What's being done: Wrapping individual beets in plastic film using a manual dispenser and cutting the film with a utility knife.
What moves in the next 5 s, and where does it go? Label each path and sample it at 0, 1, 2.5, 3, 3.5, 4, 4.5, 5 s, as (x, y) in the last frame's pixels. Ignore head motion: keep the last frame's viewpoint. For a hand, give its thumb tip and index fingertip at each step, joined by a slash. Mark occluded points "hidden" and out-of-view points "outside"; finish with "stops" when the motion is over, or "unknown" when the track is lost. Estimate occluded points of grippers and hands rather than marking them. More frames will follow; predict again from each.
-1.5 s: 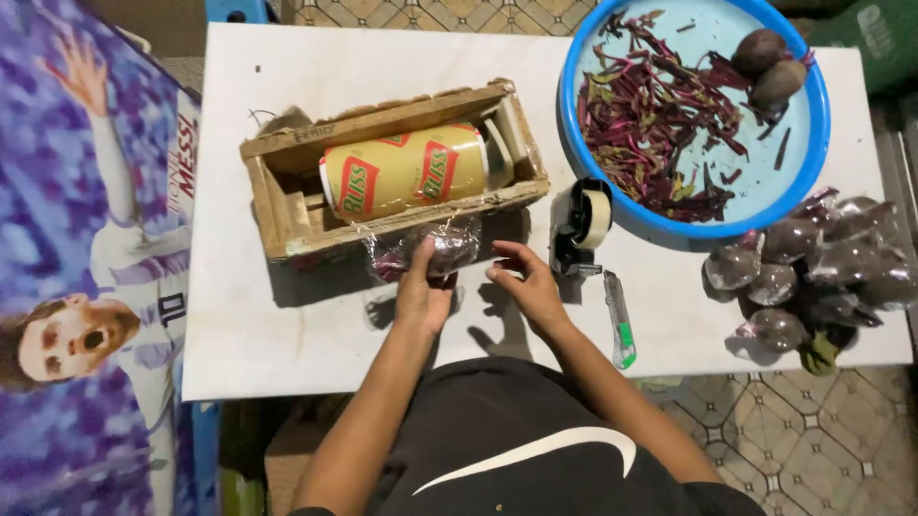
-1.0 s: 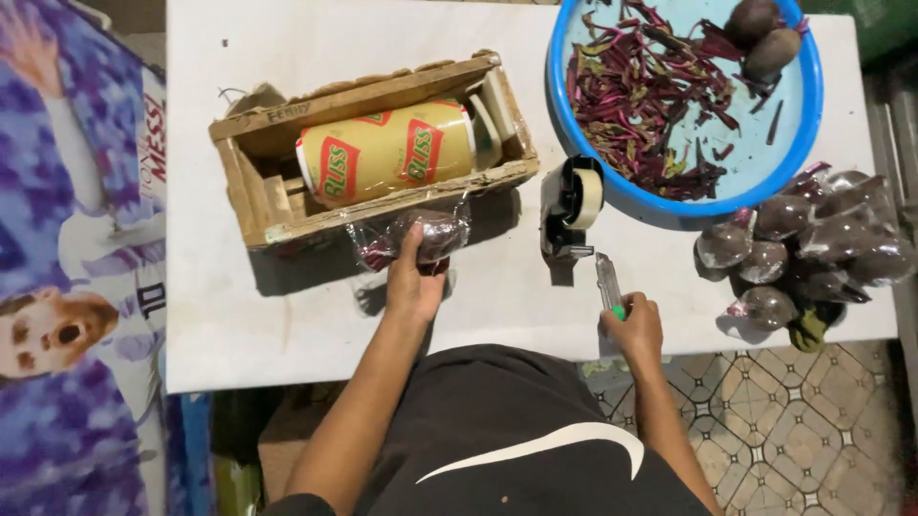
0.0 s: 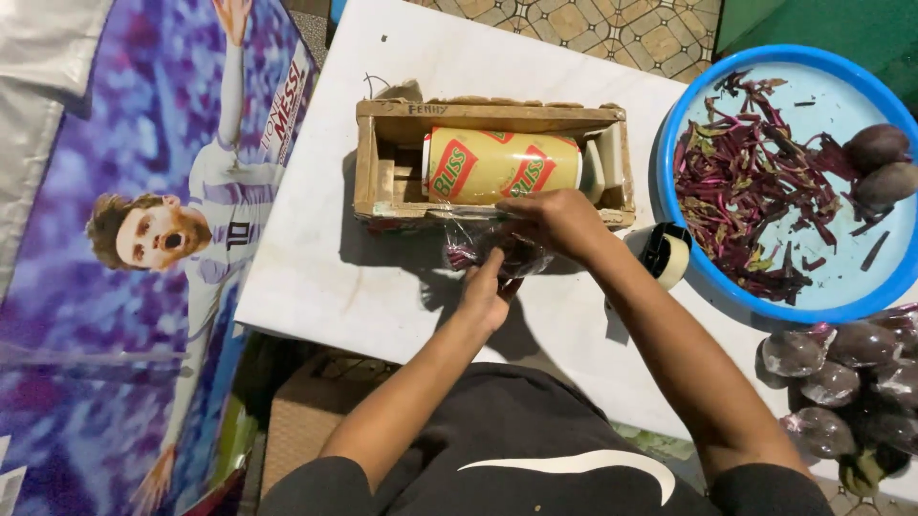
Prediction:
beet in clear plastic film: (502, 255) (490, 275) (580, 283) (584, 288) (555, 281) stops
green and silver utility knife: (665, 247) (682, 230) (679, 354) stops
left hand: (505, 242)/(502, 249) (500, 269)/(498, 272) (583, 261)/(588, 269) (546, 263)/(585, 303) (558, 278)/(548, 221) (569, 272)/(574, 274) (546, 298)/(547, 285) (565, 307)/(558, 278)
right hand: (512, 225)/(499, 206) (679, 254)/(668, 232) (613, 335)/(625, 309) (550, 311)/(595, 249) (537, 307)/(555, 247) (534, 310)/(552, 254) (528, 309)/(552, 257) (533, 313)/(555, 263)

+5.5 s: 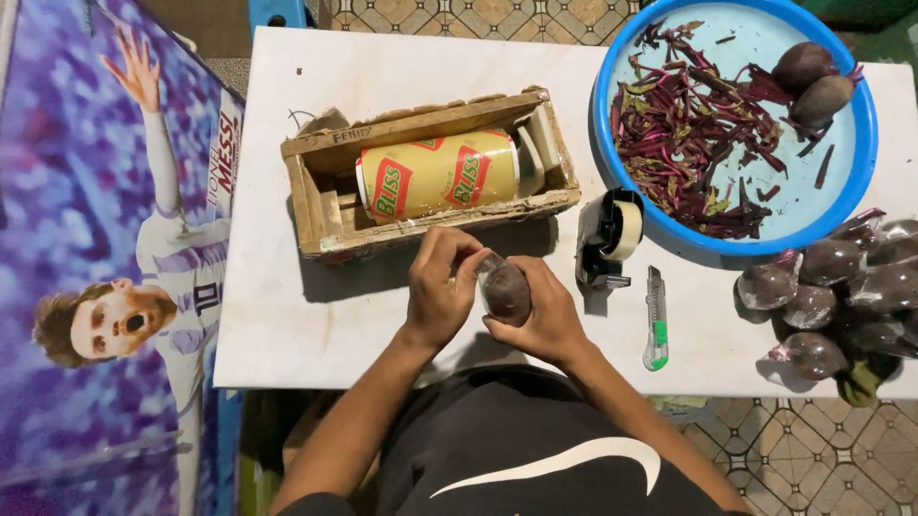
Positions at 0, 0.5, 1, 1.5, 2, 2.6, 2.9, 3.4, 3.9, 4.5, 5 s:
beet in clear plastic film: (505, 290) (507, 305) (510, 306) (511, 327) (512, 329) (496, 316) (506, 346) (495, 290) (491, 337) (483, 342) (492, 328)
left hand: (485, 248)/(478, 251) (477, 296)/(498, 293) (481, 268)/(485, 270) (482, 284)/(491, 285) (491, 281)/(499, 274) (473, 271)/(488, 266) (502, 298)/(520, 293) (472, 258)/(481, 251) (487, 284)/(504, 279) stops
right hand: (492, 321)/(508, 265) (495, 333)/(504, 277) (492, 340)/(505, 275) (506, 357)/(493, 301) (527, 373)/(498, 305) (480, 365)/(504, 277) (547, 348)/(516, 307) (463, 319)/(512, 256) (534, 312)/(486, 304) (520, 320)/(473, 285) (546, 364)/(507, 279)

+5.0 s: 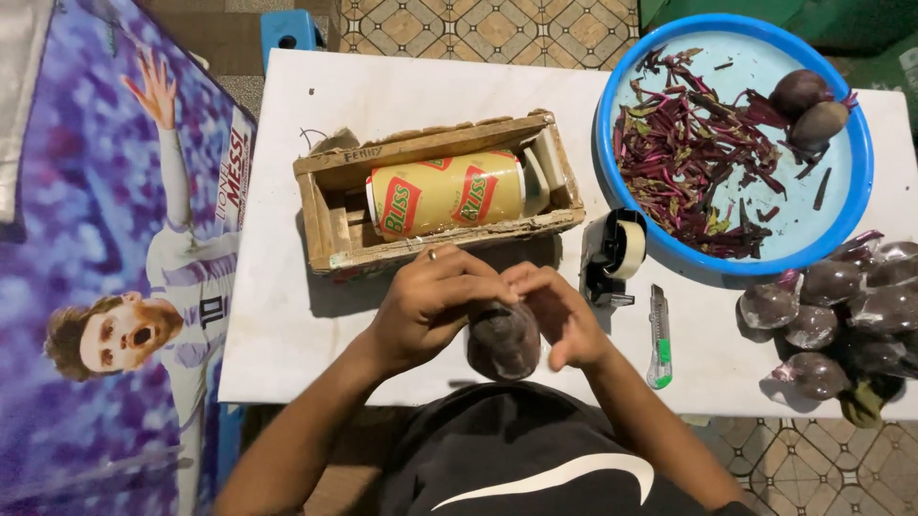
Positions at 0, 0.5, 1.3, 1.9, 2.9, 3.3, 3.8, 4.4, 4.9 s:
beet in clear plastic film: (503, 340) (495, 317) (526, 274) (580, 279) (658, 190) (656, 188) (652, 184) (652, 206) (609, 225)
left hand: (499, 302)/(515, 298) (486, 281)/(505, 274) (515, 279)/(513, 268) (579, 300)/(573, 240) (677, 210)/(640, 161) (677, 207)/(638, 158) (657, 196)/(634, 157) (627, 210)/(636, 173) (604, 249)/(584, 190)
right hand: (556, 376)/(517, 292) (513, 344)/(500, 270) (508, 302)/(548, 246) (565, 310)/(611, 264) (620, 280)/(615, 283) (630, 292)/(621, 293) (616, 302)/(605, 305) (606, 330)/(608, 311) (626, 305)/(646, 243)

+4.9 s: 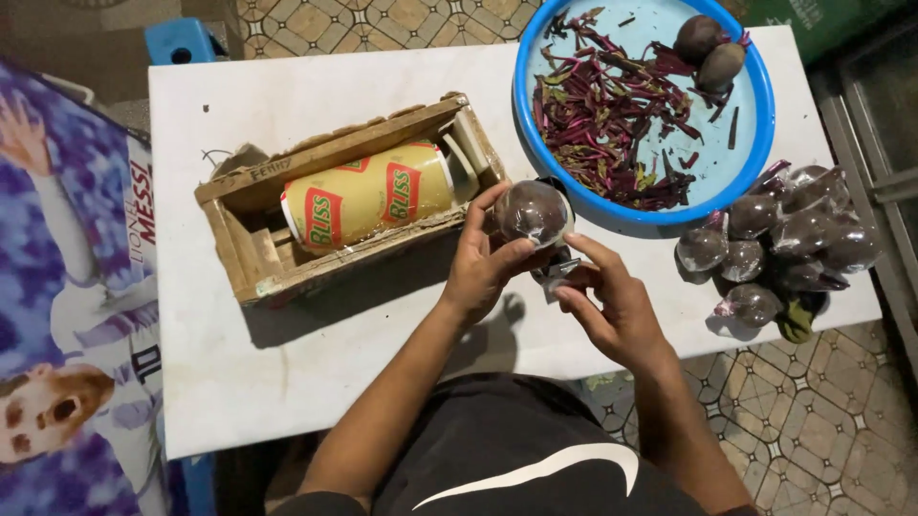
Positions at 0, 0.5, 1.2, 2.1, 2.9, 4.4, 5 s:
beet in clear plastic film: (532, 214) (507, 222) (502, 231) (502, 246) (498, 262) (505, 270) (507, 301)
left hand: (530, 239)/(504, 181) (515, 246)/(483, 190) (508, 252)/(478, 202) (494, 264)/(475, 218) (502, 286)/(477, 226) (502, 309)/(524, 299) (475, 294)/(474, 272)
right hand: (560, 291)/(568, 228) (519, 266)/(524, 213) (520, 258)/(528, 222) (512, 275)/(525, 238) (523, 270)/(529, 249) (519, 312)/(505, 237) (497, 349)/(497, 264)

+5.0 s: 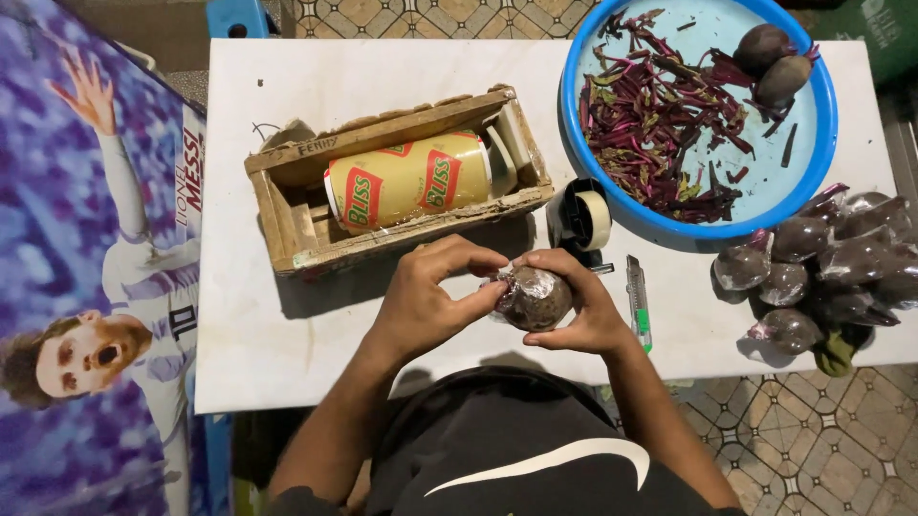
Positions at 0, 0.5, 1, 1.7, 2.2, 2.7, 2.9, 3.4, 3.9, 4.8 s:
beet in clear plastic film: (535, 297) (536, 292) (531, 294) (538, 305) (534, 307) (532, 311) (531, 309) (536, 302) (539, 308) (523, 318)
left hand: (505, 286)/(506, 264) (477, 256)/(480, 248) (489, 283)/(488, 283) (488, 306)/(489, 249) (465, 269)/(478, 272) (497, 293)/(504, 273) (490, 263)/(498, 257) (458, 257)/(463, 251) (491, 285)/(497, 288) (466, 304)/(476, 293)
right hand: (519, 344)/(528, 260) (521, 335)/(537, 253) (519, 336)/(535, 260) (532, 345)/(544, 269) (524, 343)/(543, 268) (513, 347)/(532, 275) (516, 347)/(537, 273) (525, 337)/(545, 265) (530, 345)/(548, 268) (514, 357)/(529, 281)

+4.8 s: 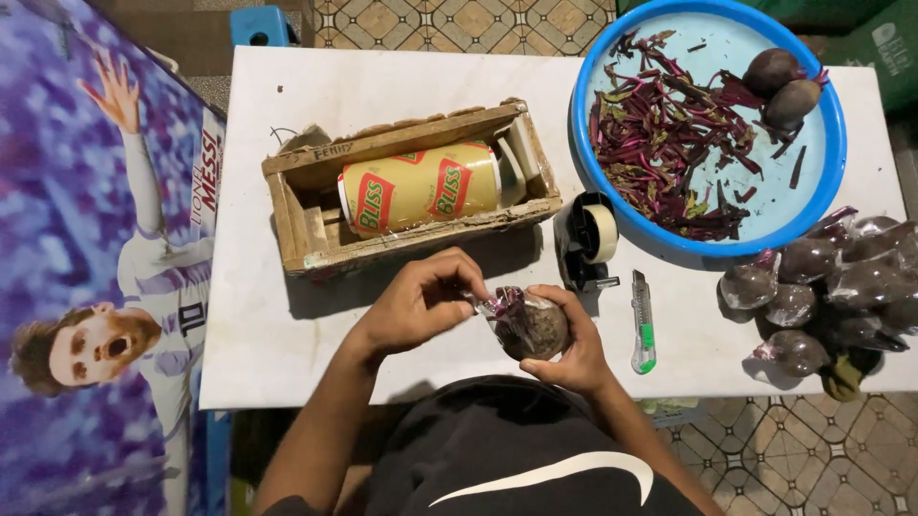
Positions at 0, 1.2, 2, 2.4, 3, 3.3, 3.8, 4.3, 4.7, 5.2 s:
beet in clear plastic film: (529, 325) (521, 338) (511, 327) (514, 323) (505, 339) (517, 351) (477, 344) (492, 297) (512, 336) (506, 356)
left hand: (474, 309)/(483, 298) (487, 276)/(487, 275) (453, 300)/(464, 303) (447, 278)/(459, 287) (478, 286)/(487, 284) (478, 301)/(485, 295) (450, 270)/(464, 271) (456, 272)/(465, 266) (481, 289)/(496, 281) (483, 307)/(496, 303)
right hand: (519, 364)/(536, 290) (546, 402)/(536, 302) (492, 368)/(506, 287) (493, 354)/(518, 284) (503, 357)/(502, 290) (560, 329)/(487, 302) (538, 320)/(509, 274) (529, 317)/(531, 275) (548, 291)/(474, 314) (550, 343)/(490, 311)

